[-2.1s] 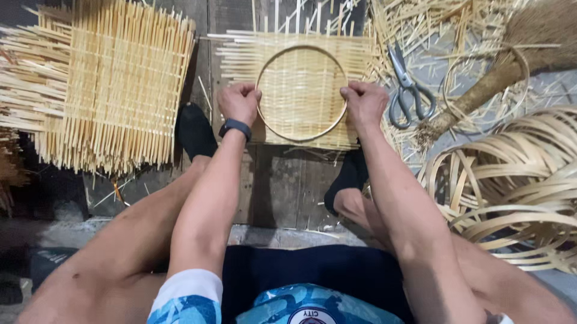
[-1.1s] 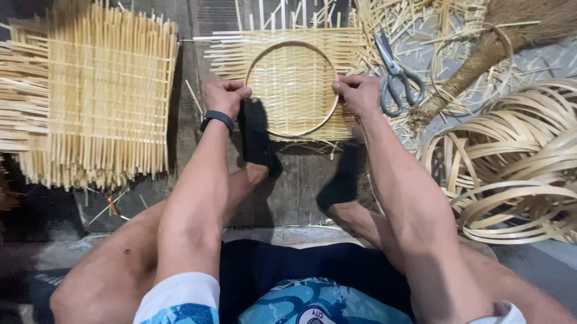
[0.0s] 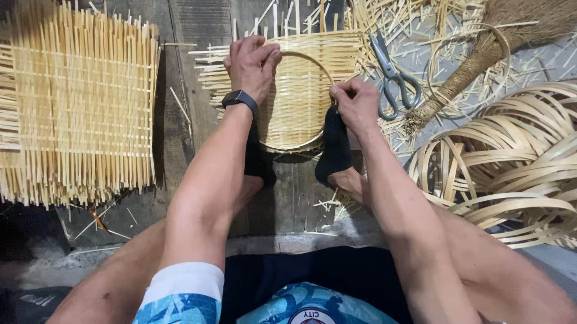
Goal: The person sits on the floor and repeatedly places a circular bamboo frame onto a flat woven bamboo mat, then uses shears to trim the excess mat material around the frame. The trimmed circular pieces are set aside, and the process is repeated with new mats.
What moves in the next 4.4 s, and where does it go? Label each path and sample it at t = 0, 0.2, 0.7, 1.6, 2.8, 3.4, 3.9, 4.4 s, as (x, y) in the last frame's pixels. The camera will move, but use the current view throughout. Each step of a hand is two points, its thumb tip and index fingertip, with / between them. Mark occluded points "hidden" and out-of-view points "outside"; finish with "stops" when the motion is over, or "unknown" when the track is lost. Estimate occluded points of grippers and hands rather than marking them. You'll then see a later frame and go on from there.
bamboo hoop: (290, 101) (291, 97) (297, 100) (288, 101) (280, 106) (287, 111) (315, 74) (263, 87)
woven bamboo mat: (290, 95) (290, 95) (295, 92) (285, 91) (273, 93) (286, 111) (327, 78) (277, 87)
round wooden mold with handle: hidden hidden hidden hidden hidden hidden (320, 77) (265, 86)
gray metal shears: (393, 76) (393, 76) (393, 76) (393, 76) (393, 76) (393, 76) (393, 76) (376, 89)
left hand: (281, 54)/(278, 46) (279, 53)/(280, 45) (283, 56)/(284, 49) (280, 54)/(279, 54) (236, 81)/(233, 83) (249, 78)/(251, 85) (289, 81)/(299, 66) (284, 108)/(244, 74)
right hand: (335, 86)/(339, 87) (330, 89)/(337, 83) (268, 153)/(268, 110) (294, 63)/(292, 56) (247, 60)/(261, 60) (268, 48)/(275, 37) (440, 93)/(444, 91) (370, 116)/(385, 103)

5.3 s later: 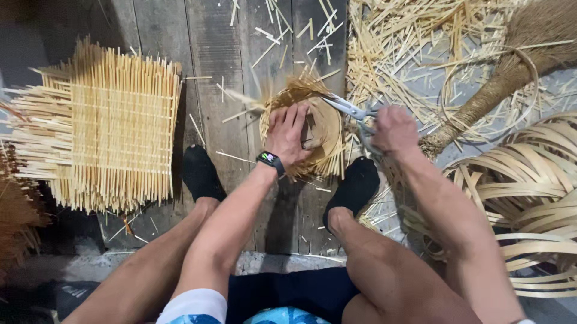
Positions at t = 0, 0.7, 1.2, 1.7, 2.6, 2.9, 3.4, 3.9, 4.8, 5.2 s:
round wooden mold with handle: (304, 127) (304, 135) (305, 130) (303, 129) (304, 130) (302, 133) (298, 131) stops
gray metal shears: (361, 115) (349, 111) (362, 112) (362, 118) (366, 123) (365, 114) (353, 109) (344, 106) (410, 136) (446, 70)
left hand: (309, 153)/(305, 103) (302, 162)/(321, 119) (321, 147)/(316, 112) (319, 149)/(280, 116) (325, 152)/(301, 105) (317, 159)/(310, 107) (326, 132)/(292, 106) (319, 152)/(314, 114) (310, 156)/(321, 131) (303, 132)/(302, 115)
right hand: (371, 127)/(382, 119) (369, 124)/(379, 110) (369, 120)/(379, 112) (366, 127)/(373, 108) (367, 119)/(377, 111) (365, 121)/(372, 115) (365, 119)/(372, 107) (363, 121)/(377, 107) (401, 152)/(417, 155) (438, 75)/(455, 85)

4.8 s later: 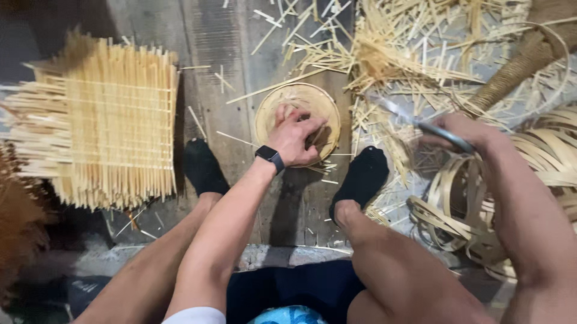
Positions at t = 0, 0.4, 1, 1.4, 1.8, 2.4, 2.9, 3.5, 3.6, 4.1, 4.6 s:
bamboo hoop: (298, 124) (299, 125) (317, 125) (318, 125) (315, 127) (317, 114) (315, 113) (325, 101) (327, 99) (275, 111) (275, 118)
woven bamboo mat: (298, 124) (299, 125) (317, 125) (318, 125) (315, 127) (317, 114) (315, 113) (323, 96) (325, 94) (275, 111) (275, 118)
round wooden mold with handle: (298, 124) (299, 125) (317, 129) (318, 130) (315, 128) (317, 114) (317, 114) (333, 104) (336, 101) (371, 109) (381, 110)
gray metal shears: (422, 124) (464, 48) (400, 75) stops
left hand: (315, 148)/(326, 120) (306, 123)/(304, 104) (317, 90)/(314, 84) (314, 89)/(311, 81) (282, 119)/(277, 115) (298, 143)/(302, 140) (293, 135)/(290, 126) (306, 89)/(309, 76) (305, 83)/(309, 73) (232, 95)/(240, 105) (248, 117)/(250, 121)
right hand: (412, 141)/(430, 143) (456, 53)/(475, 65) (357, 118)/(358, 115) (352, 115)/(357, 117) (354, 127)/(354, 126) (345, 132)/(343, 138) (347, 130)/(368, 100) (324, 122)/(356, 100) (325, 120)/(357, 99) (383, 130)/(393, 103) (397, 127)/(407, 101)

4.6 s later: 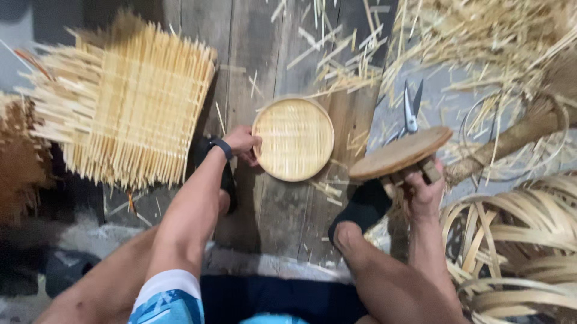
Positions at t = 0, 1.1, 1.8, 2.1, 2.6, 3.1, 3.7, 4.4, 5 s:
round wooden mold with handle: (401, 156) (323, 132) (320, 126) hidden hidden hidden hidden hidden hidden
bamboo hoop: (514, 137) (514, 137) (514, 137) (514, 137) (514, 137) (525, 129) (460, 195) (317, 147) (330, 134)
woven bamboo mat: (146, 105) (148, 104) (130, 99) (320, 116) (328, 127) (323, 120) (331, 126) stops
left hand: (264, 131)/(264, 134) (191, 123)/(171, 111) (142, 93)/(136, 81) (295, 168)/(312, 156) (311, 166)/(327, 130) (307, 172)/(336, 140) (345, 93)/(367, 107) (264, 106)/(272, 98) (287, 121)/(282, 116)
right hand: (411, 174)/(422, 151) (358, 149)/(350, 145) (370, 147)/(358, 146) (396, 135)/(370, 131) (365, 149)/(368, 139) (472, 148)/(481, 144) (568, 136)/(526, 135) (388, 130)/(388, 127) (379, 136)/(385, 130)

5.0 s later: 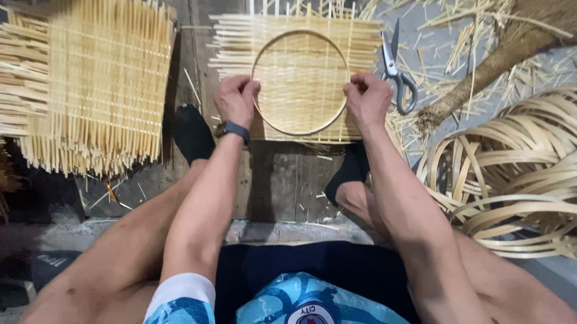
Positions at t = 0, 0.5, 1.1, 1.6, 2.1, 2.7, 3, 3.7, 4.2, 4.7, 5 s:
round wooden mold with handle: hidden hidden hidden hidden hidden hidden hidden (287, 84) (305, 96) (304, 95) (306, 99)
gray metal shears: (393, 73) (393, 73) (393, 73) (393, 73) (393, 73) (393, 73) (393, 73) (378, 88) (385, 99) (360, 91) (359, 90)
bamboo hoop: (300, 83) (307, 94) (306, 97) (307, 94) (303, 83) (296, 92) (302, 91) (295, 77) (319, 77) (319, 81) (322, 86)
woven bamboo mat: (298, 79) (298, 79) (298, 79) (298, 79) (305, 83) (300, 103) (300, 90) (288, 88) (304, 97) stops
left hand: (255, 85)/(249, 81) (256, 85)/(252, 83) (262, 97)/(257, 93) (276, 71)/(268, 59) (292, 45)/(292, 42) (284, 47)/(283, 53) (305, 69)/(290, 51) (311, 111)/(273, 57) (315, 125)/(321, 70) (313, 113)/(295, 67) (309, 120)/(308, 70)
right hand: (350, 86)/(354, 80) (352, 89)/(355, 82) (353, 90)/(356, 82) (306, 119)/(319, 79) (282, 132)/(284, 93) (313, 45)/(318, 56) (409, 65)/(415, 66) (373, 117)/(386, 104) (371, 108)/(388, 106) (366, 104)/(377, 99) (370, 99)/(379, 96)

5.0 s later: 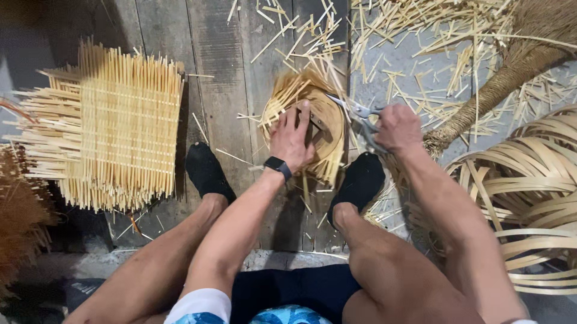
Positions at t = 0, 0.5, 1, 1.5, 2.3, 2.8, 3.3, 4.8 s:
round wooden mold with handle: (309, 124) (309, 131) (306, 128) (307, 133) (301, 130) (296, 126) (300, 128) (301, 134)
gray metal shears: (362, 112) (362, 112) (357, 112) (361, 109) (352, 110) (353, 107) (350, 111) (395, 107)
left hand: (310, 146)/(305, 100) (297, 151)/(319, 109) (320, 146)/(284, 108) (311, 158)/(303, 107) (305, 147)/(289, 105) (317, 136)/(284, 104) (312, 151)/(314, 119) (295, 68)/(291, 55)
right hand: (375, 120)/(385, 117) (369, 123)/(385, 112) (367, 122)/(384, 108) (381, 110)/(388, 107) (371, 113)/(376, 107) (357, 127)/(368, 120) (362, 122)/(372, 108) (377, 131)/(389, 119)

